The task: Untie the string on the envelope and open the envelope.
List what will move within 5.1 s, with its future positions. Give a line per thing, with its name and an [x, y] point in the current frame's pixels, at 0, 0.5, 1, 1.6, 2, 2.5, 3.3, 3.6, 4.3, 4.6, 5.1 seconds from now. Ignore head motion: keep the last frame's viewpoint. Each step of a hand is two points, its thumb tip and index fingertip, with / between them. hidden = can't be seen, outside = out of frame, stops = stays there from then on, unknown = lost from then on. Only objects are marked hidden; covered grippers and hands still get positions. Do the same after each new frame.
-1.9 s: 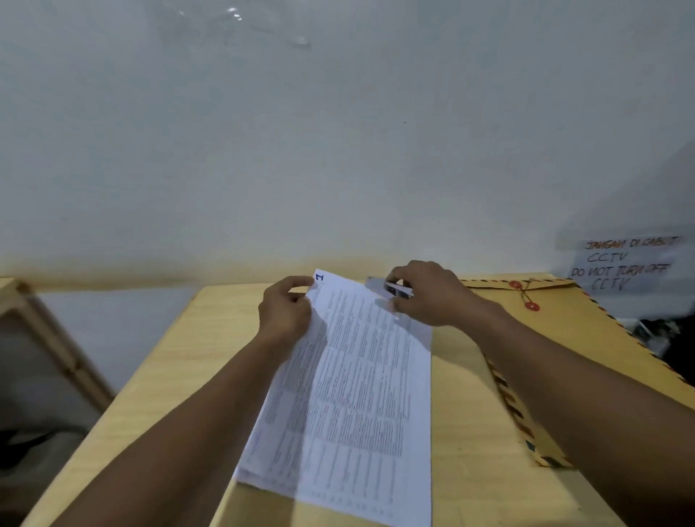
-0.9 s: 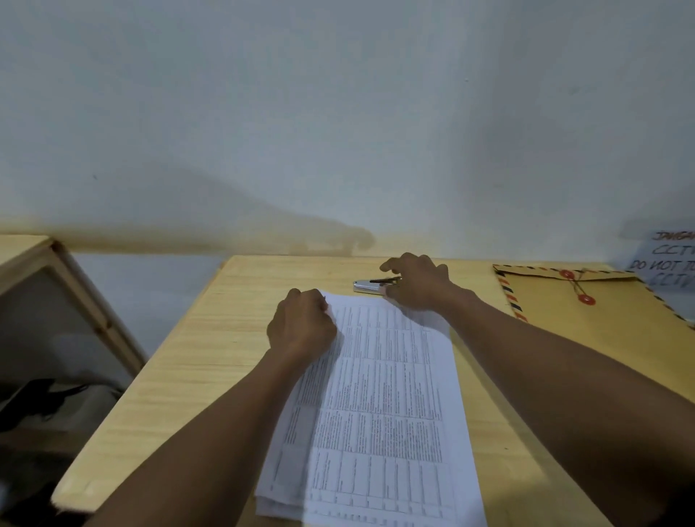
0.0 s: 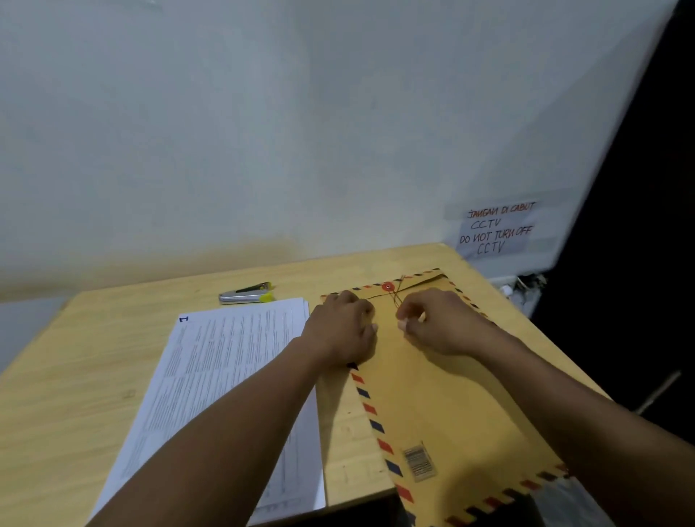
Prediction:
brown string-tie envelope with striped border: [445, 386] [438, 387] [443, 390] [444, 392] [438, 388] [441, 394] [440, 386] [434, 377] [380, 324] [347, 271] [155, 315]
left hand: [375, 323]/[369, 304] [363, 311]/[364, 303] [361, 313]/[366, 303] [359, 316]/[364, 305] [366, 303]/[370, 293] [359, 305]/[365, 299] [367, 291]/[358, 285] [348, 256]/[345, 259] [322, 160]/[302, 172] [287, 144]/[276, 162] [194, 264]/[173, 236]
right hand: [399, 322]/[396, 319] [405, 283]/[401, 287] [387, 278]/[385, 290] [424, 294]/[428, 297] [405, 272]/[414, 274] [363, 298]/[378, 312] [443, 240]/[430, 228] [407, 278]/[401, 281] [358, 199]/[371, 197] [363, 85]/[378, 94] [242, 237]/[245, 247]

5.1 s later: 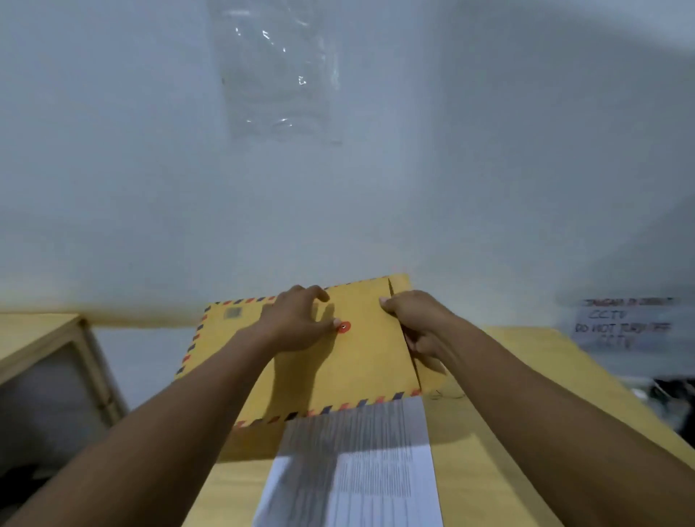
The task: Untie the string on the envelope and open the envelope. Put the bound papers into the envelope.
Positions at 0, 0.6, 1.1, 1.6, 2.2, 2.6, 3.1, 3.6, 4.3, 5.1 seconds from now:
stack of printed white papers: [356, 462] [356, 462] [356, 462] [345, 461] [340, 473] [344, 469] [405, 415] [456, 304] [435, 317] [398, 342]
brown string-tie envelope with striped border: [304, 356] [264, 401] [248, 401] [217, 392] [216, 389] [215, 389] [223, 388] [230, 384] [218, 390] [224, 386]
left hand: [344, 321]/[326, 297] [357, 383]/[322, 373] [340, 369]/[315, 365] [293, 362]/[291, 362] [290, 369]/[288, 372] [292, 370]/[290, 372] [293, 360]/[300, 347] [302, 368]/[310, 356] [302, 370]/[306, 352] [309, 383]/[315, 361]
right hand: [381, 304]/[383, 313] [357, 354]/[352, 362] [356, 364]/[335, 355] [390, 379]/[379, 376] [383, 402]/[402, 388] [403, 406]/[425, 394] [471, 352]/[460, 338] [539, 288]/[522, 273] [515, 291]/[496, 285] [476, 324]/[464, 314]

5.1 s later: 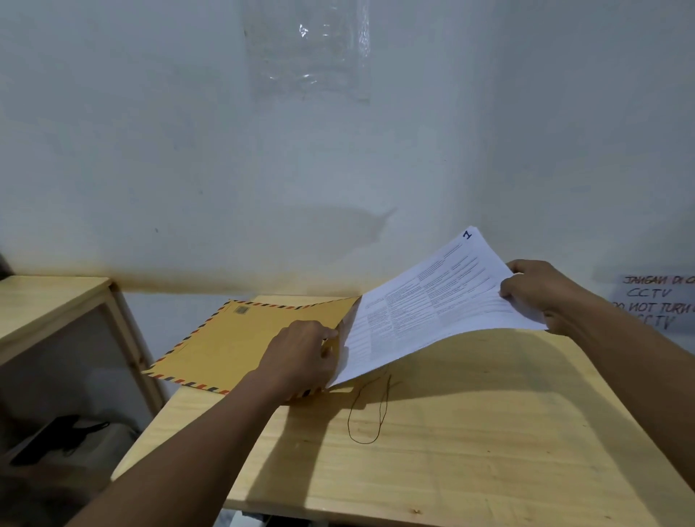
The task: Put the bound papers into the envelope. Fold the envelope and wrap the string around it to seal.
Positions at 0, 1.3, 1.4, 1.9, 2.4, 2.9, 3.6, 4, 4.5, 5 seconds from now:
stack of printed white papers: [429, 304] [370, 346] [366, 354] [362, 334] hidden hidden hidden hidden hidden hidden
brown string-tie envelope with striped border: [250, 346] [274, 351] [271, 353] [272, 352] [293, 356] [314, 359] [315, 362] [319, 362] [321, 364] [326, 364]
left hand: [333, 347]/[339, 327] [365, 329]/[364, 317] [363, 332]/[368, 321] [348, 329]/[353, 311] [407, 371]/[379, 343] [418, 419]/[377, 413] [351, 440]/[336, 398] [327, 453]/[334, 384] stops
right hand: [509, 294]/[495, 283] [385, 327]/[381, 330] [381, 330]/[374, 336] [386, 334]/[393, 354] [399, 327]/[400, 348] [415, 370]/[418, 378] [341, 389]/[342, 389] [333, 390]/[337, 386] [334, 384]/[339, 382] [354, 371]/[361, 369]

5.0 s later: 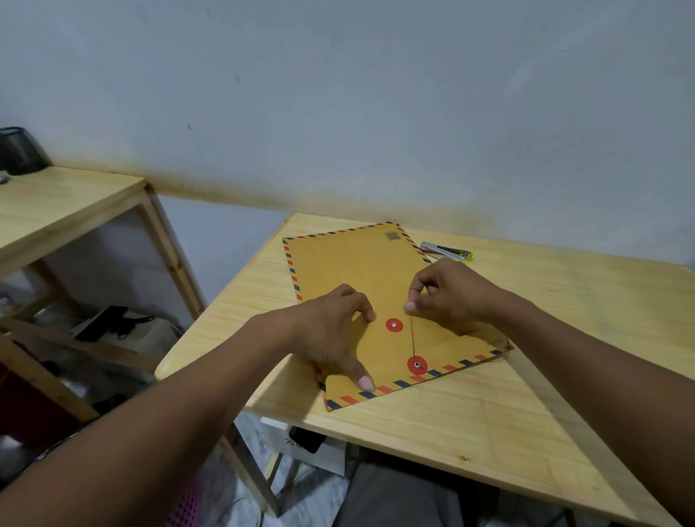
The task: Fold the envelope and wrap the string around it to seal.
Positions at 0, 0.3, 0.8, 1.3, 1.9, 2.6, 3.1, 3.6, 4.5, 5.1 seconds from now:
left hand: [373, 381]/[377, 315] [372, 382]/[364, 315] [371, 379]/[357, 316] [404, 336]/[363, 303] [397, 369]/[375, 316] [397, 370]/[376, 317] [375, 378]/[363, 308] [375, 376]/[370, 316] [393, 377]/[384, 336] [419, 371]/[366, 310]
right hand: [401, 305]/[409, 304] [364, 313]/[370, 311] [369, 314]/[376, 311] [370, 312]/[378, 312] [402, 311]/[411, 311] [424, 372]/[414, 372] [379, 343]/[377, 341] [373, 322]/[381, 315] [380, 316]/[386, 315] [374, 319]/[384, 318]

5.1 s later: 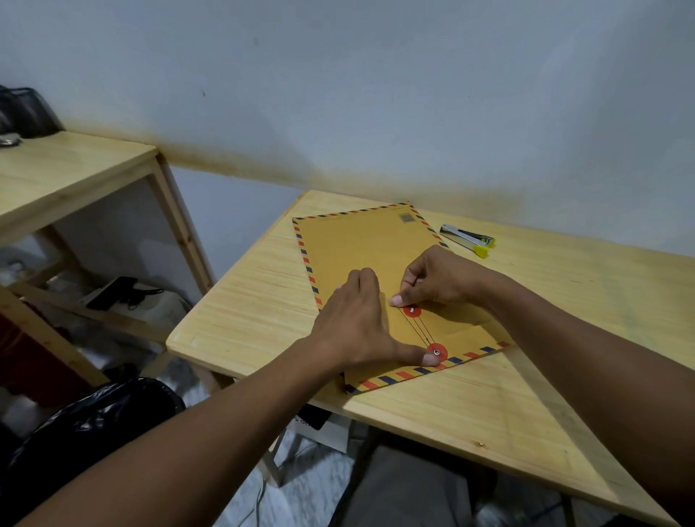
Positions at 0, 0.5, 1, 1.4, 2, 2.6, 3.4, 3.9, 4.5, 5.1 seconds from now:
brown string-tie envelope with striped border: [382, 275] [385, 279] [389, 281] [394, 282] [387, 280] [393, 278] [563, 85] [632, 245] [591, 315] [579, 324]
left hand: [436, 356]/[381, 291] [433, 357]/[381, 294] [426, 348]/[383, 291] [428, 348]/[383, 293] [398, 356]/[378, 296] [404, 376]/[397, 351] outside [528, 196]/[531, 168] [546, 286]/[531, 267] [481, 263]/[473, 250]
right hand: [389, 300]/[400, 300] [405, 295]/[416, 296] [460, 339]/[459, 333] [457, 368]/[451, 356] [398, 319]/[400, 317] [485, 354]/[478, 342] outside outside [621, 284]/[642, 270] [553, 302]/[557, 278]

